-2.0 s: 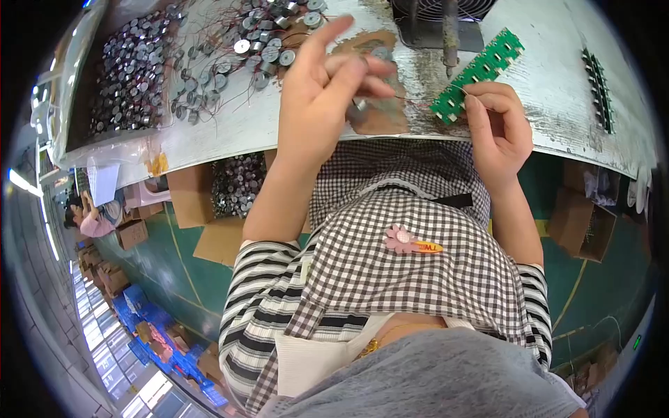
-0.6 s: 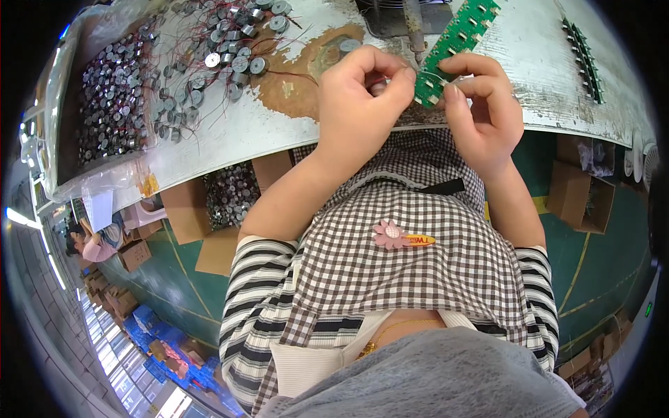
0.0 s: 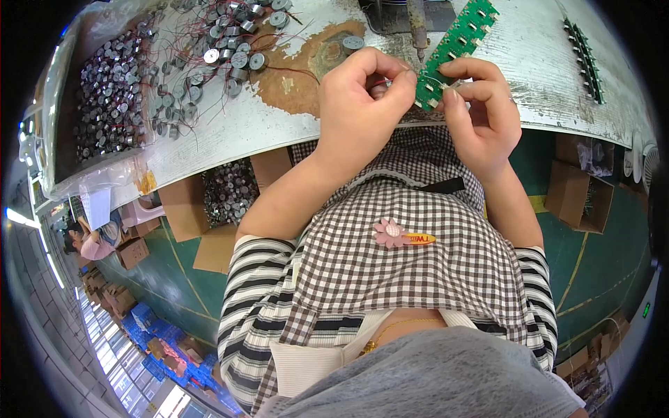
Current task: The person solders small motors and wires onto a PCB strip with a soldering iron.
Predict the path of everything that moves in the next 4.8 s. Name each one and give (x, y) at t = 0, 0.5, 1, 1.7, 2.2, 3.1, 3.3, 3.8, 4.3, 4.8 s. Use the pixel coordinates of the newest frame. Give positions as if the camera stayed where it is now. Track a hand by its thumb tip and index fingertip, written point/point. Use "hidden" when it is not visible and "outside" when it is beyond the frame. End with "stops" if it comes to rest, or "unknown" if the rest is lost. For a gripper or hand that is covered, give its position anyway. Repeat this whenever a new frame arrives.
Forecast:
green PCB strip: (456, 52) (450, 45) (457, 67) (444, 71) (443, 71) (441, 65) (438, 62) (438, 60) stops
thin solder wire: (438, 80) (434, 67) (455, 79) (452, 74) (450, 72) (445, 76) (429, 74) stops
small silver motor with wires: (379, 90) (377, 76) (390, 90) (328, 59) stops
small silver motor with wires: hidden hidden hidden hidden hidden (304, 104) (340, 104) hidden hidden hidden
left hand: (409, 75)/(402, 78) (408, 62)/(399, 66) (421, 85)/(412, 79) (304, 66)/(299, 55) (313, 71)/(309, 57) (267, 41)/(275, 40) (323, 43)/(336, 42) (394, 70)/(392, 72) (408, 67)/(405, 72) (410, 61)/(406, 64)
right hand: (445, 92)/(455, 92) (443, 80)/(451, 80) (463, 87)/(468, 86) (462, 77)/(460, 78) (460, 77)/(460, 77) (453, 85)/(455, 80) (437, 85)/(443, 83) (439, 87)/(447, 84) (442, 84)/(452, 84) (443, 79)/(452, 78)

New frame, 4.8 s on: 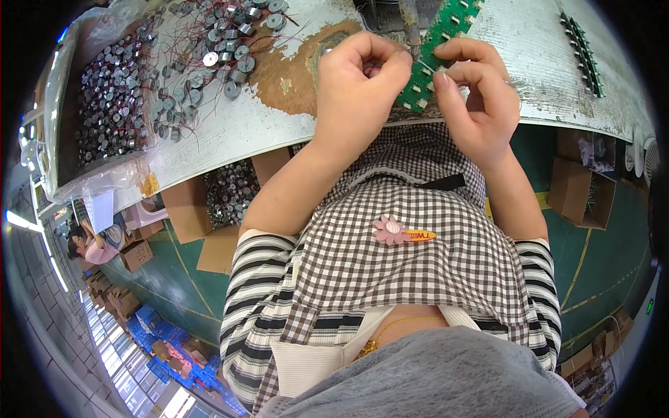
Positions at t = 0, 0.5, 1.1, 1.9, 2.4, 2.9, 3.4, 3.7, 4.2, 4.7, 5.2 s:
green PCB strip: (435, 52) (436, 58) (436, 58) (438, 82) (439, 70) (439, 75) (437, 78) (432, 69) (424, 76) (427, 72) (428, 63)
small silver motor with wires: hidden (373, 84) (375, 82) (330, 48) stops
small silver motor with wires: hidden hidden hidden hidden hidden hidden hidden (328, 122) (348, 104) (369, 86) (369, 76)
left hand: (406, 58)/(402, 62) (409, 73)/(405, 73) (408, 75)/(404, 77) (261, 69)/(242, 65) (223, 78)/(214, 75) (229, 22)/(221, 28) (190, 26)/(185, 20) (309, 54)/(315, 47) (382, 66)/(381, 67) (404, 78)/(398, 73) (407, 66)/(400, 65)
right hand: (439, 76)/(448, 74) (437, 85)/(447, 84) (437, 84)/(447, 82) (458, 71)/(461, 76) (465, 59)/(464, 62) (465, 63)/(465, 67) (459, 67)/(461, 71) (445, 72)/(450, 71) (434, 83)/(441, 82) (438, 81)/(445, 80) (436, 77)/(446, 76)

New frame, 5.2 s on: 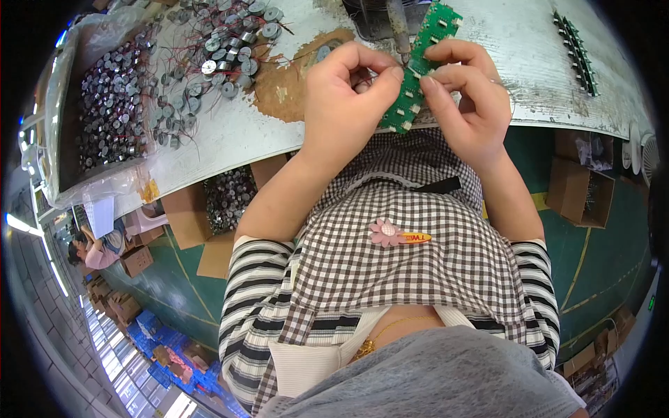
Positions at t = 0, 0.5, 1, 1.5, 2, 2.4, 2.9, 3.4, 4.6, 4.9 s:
green PCB strip: (419, 69) (418, 83) (414, 82) (422, 96) (418, 94) (415, 98) (412, 92) (411, 93) (412, 96) (419, 98)
small silver motor with wires: (362, 84) (353, 81) (343, 79) (334, 77) stops
left hand: (398, 73)/(391, 73) (399, 79)/(390, 76) (398, 82)/(390, 79) (183, 43)/(176, 41) outside (138, 21)/(142, 15) (370, 85)/(371, 85) (395, 77)/(391, 79) (405, 81)/(399, 81) (408, 90)/(402, 89)
right hand: (427, 83)/(437, 82) (427, 92)/(435, 89) (423, 91)/(430, 86) (454, 75)/(453, 76) (446, 72)/(446, 74) (446, 78)/(448, 79) (425, 86)/(431, 84) (425, 87)/(432, 85) (425, 85)/(430, 79) (433, 82)/(440, 76)

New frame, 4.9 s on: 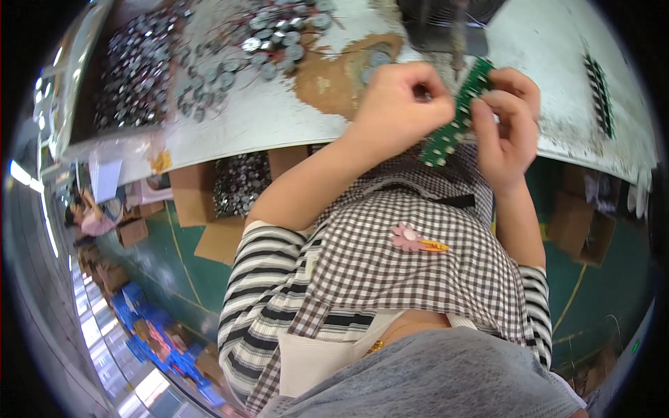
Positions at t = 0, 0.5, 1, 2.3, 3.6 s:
green PCB strip: (459, 113) (446, 114) (450, 126) (455, 113) (445, 119)
left hand: (449, 104)/(443, 102) (283, 38)/(292, 26) (289, 21)/(286, 19) (402, 62)/(404, 59) (441, 97)/(435, 97)
right hand: (473, 101)/(482, 97) (485, 92)/(487, 91) (480, 97)/(483, 101) (482, 89)/(484, 90) (469, 106)/(474, 105)

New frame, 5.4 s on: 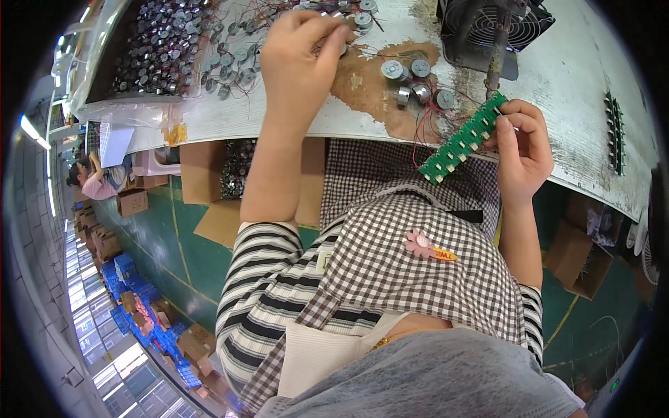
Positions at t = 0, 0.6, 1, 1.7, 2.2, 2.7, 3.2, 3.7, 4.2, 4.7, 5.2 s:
thin solder wire: hidden hidden hidden (486, 112) (485, 119) (490, 113) (493, 125) (492, 110) (488, 120) (488, 119) (489, 114)
left hand: (351, 33)/(344, 21) (366, 78)/(360, 65) (353, 63)/(351, 54) (420, 82)/(423, 77) (464, 112)/(459, 108) (469, 107)/(464, 104) (472, 114)/(469, 111) (472, 107)/(468, 104) (473, 114)/(469, 111) (472, 114)/(471, 110) (473, 107)/(467, 106)
right hand: (504, 119)/(503, 117) (502, 119)/(505, 117) (503, 119)/(505, 118) (489, 122)/(494, 118) (490, 126)/(496, 125) (491, 122)/(499, 120) (493, 131)/(500, 127) (494, 118)/(501, 117) (489, 125)/(496, 125) stops

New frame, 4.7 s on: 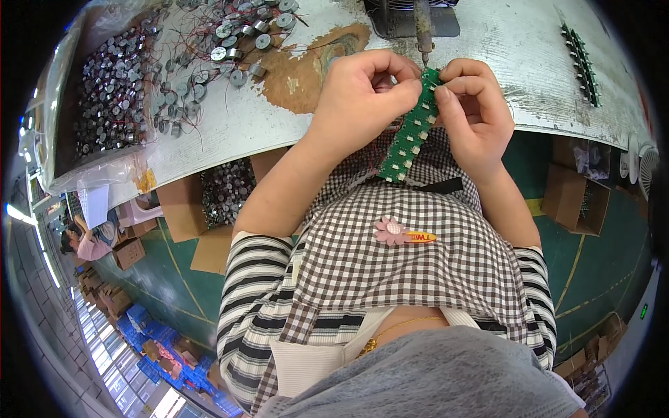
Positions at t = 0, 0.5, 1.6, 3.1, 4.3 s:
green PCB strip: (412, 126) (411, 126) (417, 124) (420, 122) (298, 123)
left hand: (416, 85)/(414, 80) (415, 77)/(409, 78) (320, 101)/(330, 79) (381, 153)/(391, 146) (261, 86)/(281, 79)
right hand: (438, 91)/(445, 89) (437, 87)/(444, 86) (441, 81)/(450, 77) (447, 78)/(450, 72) (300, 113)/(303, 105)

